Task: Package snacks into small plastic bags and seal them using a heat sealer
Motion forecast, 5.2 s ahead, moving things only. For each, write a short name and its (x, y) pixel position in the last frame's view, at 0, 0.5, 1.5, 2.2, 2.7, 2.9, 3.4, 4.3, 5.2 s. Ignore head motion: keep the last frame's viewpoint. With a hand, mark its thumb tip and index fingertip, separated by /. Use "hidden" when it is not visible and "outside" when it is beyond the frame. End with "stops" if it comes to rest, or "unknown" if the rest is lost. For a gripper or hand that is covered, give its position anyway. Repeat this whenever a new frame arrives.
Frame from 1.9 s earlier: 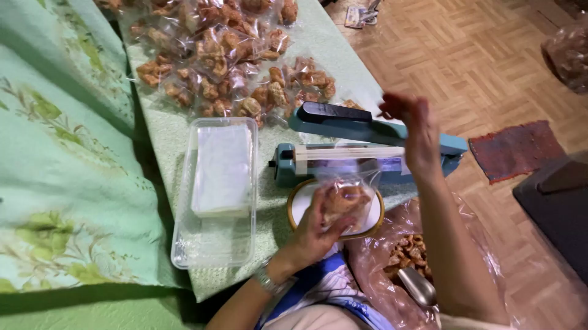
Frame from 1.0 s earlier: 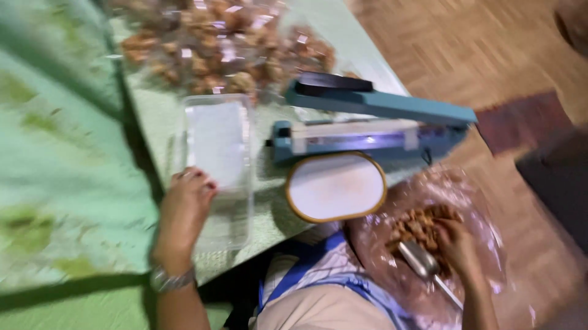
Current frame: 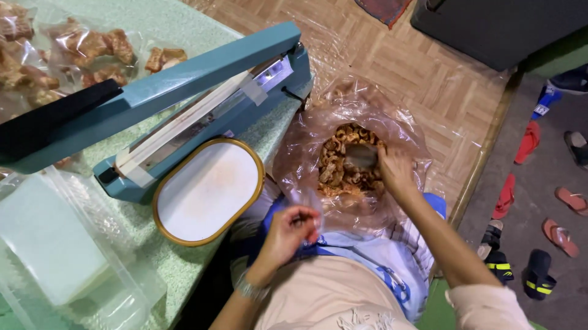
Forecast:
small clear snack bag: (307, 207) (298, 191) (298, 189) (306, 188) (328, 182) (330, 180) (341, 175) (346, 170) (342, 166)
metal scoop: (362, 156) (354, 152) (350, 185) (353, 181) (365, 183) (370, 183) (376, 179) (379, 170) (361, 183)
left hand: (317, 225)/(319, 217) (296, 203)/(295, 201) (297, 198)/(297, 195) (307, 189)/(308, 182) (328, 181)/(331, 176) (329, 180)/(333, 175) (342, 171)/(344, 168) (345, 167)/(346, 159) (355, 172)/(341, 143)
right hand: (378, 156)/(384, 156) (374, 162)/(367, 157) (357, 196)/(352, 192) (378, 196)/(373, 188) (385, 200)/(380, 190) (388, 205)/(384, 196) (398, 200)/(395, 189) (409, 179)/(408, 182) (360, 179)/(362, 177)

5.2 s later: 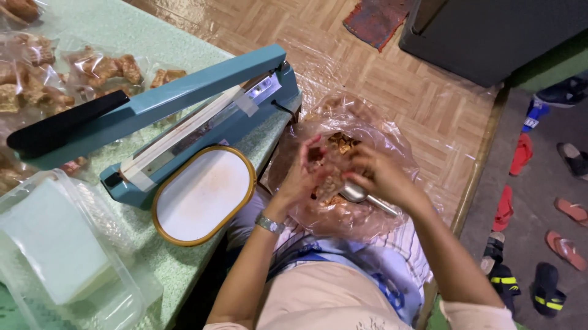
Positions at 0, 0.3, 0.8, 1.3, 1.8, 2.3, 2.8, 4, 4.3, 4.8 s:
small clear snack bag: (329, 167) (333, 190) (320, 163) (308, 182) (308, 179) (322, 183) (317, 199) (334, 196) (337, 193) (332, 191)
large golden snack piece: hidden hidden hidden hidden (341, 160) (335, 174) (318, 199) (336, 201) (338, 196) (330, 193)
left hand: (339, 170)/(328, 146) (323, 206)/(351, 177) (340, 204)/(328, 164) (331, 211)/(306, 166) (324, 208)/(305, 167) (324, 214)/(314, 174) (316, 225)/(326, 200) (335, 224)/(337, 193) (338, 221)/(338, 183) (332, 218)/(334, 184)
right hand: (347, 179)/(349, 177) (331, 151)/(340, 149) (373, 183)/(373, 164) (355, 165)/(356, 162) (347, 161)/(347, 156) (355, 175)/(346, 170) (332, 186)/(326, 190) (355, 206)/(350, 199) (361, 201)/(356, 196) (354, 180)/(348, 167)

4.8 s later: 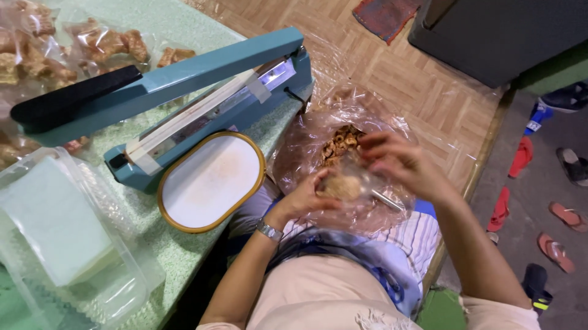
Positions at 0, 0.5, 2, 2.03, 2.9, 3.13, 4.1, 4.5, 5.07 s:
small clear snack bag: (345, 185) (328, 167) (339, 172) (339, 172) (336, 172) (333, 172) (337, 174) (325, 170) (334, 178)
large golden snack piece: (343, 187) (327, 154) (392, 153) (394, 153) (393, 160) (398, 162) (369, 206) (385, 178) (343, 176)
left hand: (343, 212)/(346, 178) (313, 165)/(348, 164) (335, 179)/(319, 146) (334, 181)/(320, 146) (332, 182)/(321, 151) (331, 180)/(318, 152) (332, 186)/(328, 156) (330, 186)/(319, 149) (341, 203)/(336, 157)
right hand: (369, 175)/(364, 162) (340, 205)/(359, 129) (408, 164)/(410, 155) (409, 164)/(411, 154) (409, 170)/(409, 163) (414, 173)/(414, 165) (383, 208)/(378, 205) (409, 183)/(402, 179) (358, 178)/(357, 174)

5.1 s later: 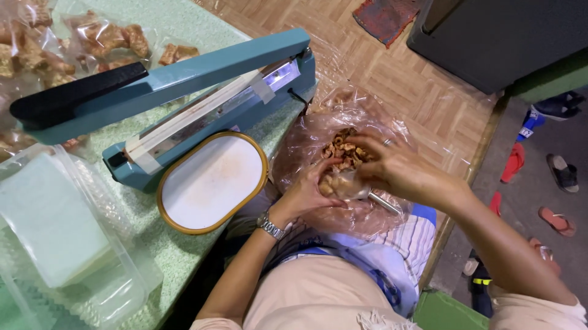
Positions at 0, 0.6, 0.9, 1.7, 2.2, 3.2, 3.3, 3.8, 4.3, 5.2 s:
small clear snack bag: (340, 183) (341, 186) (340, 185) (247, 168) (177, 174) (174, 186) (178, 193) (203, 168) (212, 153) (192, 167)
teal heat sealer: (170, 84) (170, 84) (170, 84) (170, 84) (170, 84) (170, 84) (170, 84) (170, 84) (188, 76) (193, 98)
large golden snack piece: (349, 182) (341, 190) (334, 190) (249, 175) (182, 170) hidden hidden hidden hidden hidden
left hand: (346, 208)/(342, 162) (342, 207)/(332, 165) (344, 217)/(340, 168) (208, 199)/(233, 148) (163, 196)/(173, 151) (156, 174)/(156, 176) (154, 185)/(147, 193) (154, 141)/(145, 141) (160, 125)/(155, 118) (133, 101)/(154, 106)
right hand: (365, 184)/(364, 180) (368, 184)/(353, 186) (355, 161)/(350, 161) (255, 203)/(288, 121) (204, 163)/(176, 138) (201, 160)/(195, 157) (221, 153)/(218, 155) (193, 122)/(198, 124) (215, 119)/(217, 117) (57, 82)/(50, 40)

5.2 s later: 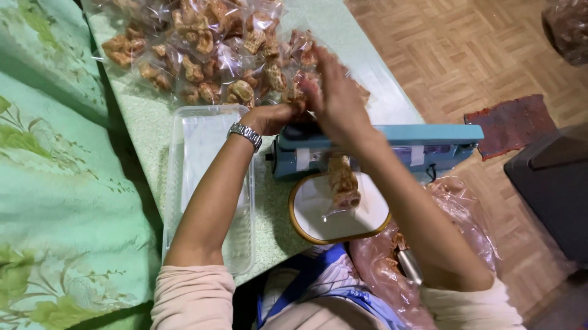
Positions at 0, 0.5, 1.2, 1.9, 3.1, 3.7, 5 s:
small clear snack bag: (342, 183) (342, 183) (345, 193) (342, 188) (344, 187) (363, 201) hidden
teal heat sealer: (380, 136) (380, 144) (382, 145) (376, 143) (377, 141) (388, 123) (388, 123)
left hand: (307, 104)/(313, 113) (298, 160)/(283, 175) (354, 177)/(349, 184) (351, 177)/(351, 184) (352, 175)/(354, 178) (382, 239)/(361, 177) (217, 216)/(215, 189)
right hand: (304, 78)/(314, 46) (283, 109)/(297, 116) (281, 112)/(297, 122) (278, 110)/(295, 121) (288, 109)/(297, 119) (464, 85)/(411, 59) (426, 245)/(422, 239)

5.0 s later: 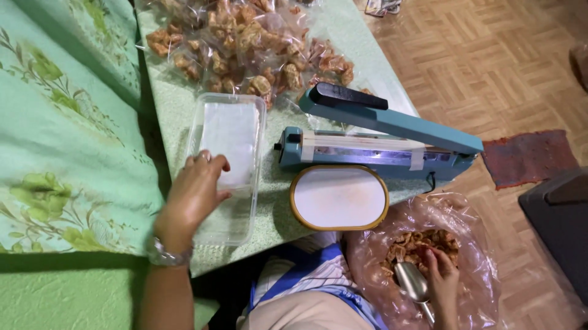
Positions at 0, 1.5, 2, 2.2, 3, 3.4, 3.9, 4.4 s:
small clear snack bag: hidden (386, 251) (386, 241) (391, 242) (400, 244) (424, 247) (431, 255) (432, 261)
metal scoop: (412, 281) (437, 249) (429, 260) (422, 258) (426, 267) (450, 271) (478, 282) (494, 284)
left hand: (227, 192)/(227, 168) (389, 252)/(389, 248) (385, 246)/(391, 244) (392, 253)/(396, 250) (398, 245)/(404, 243) (421, 246)/(429, 244) (433, 255)/(437, 252) (436, 259)/(438, 255)
right hand: (429, 255)/(426, 249) (433, 262)/(431, 257) (430, 275)/(433, 270) (421, 266)/(419, 261) (427, 289)/(427, 278) (441, 299)/(448, 288) (464, 315)/(469, 301) (488, 313)/(483, 314)

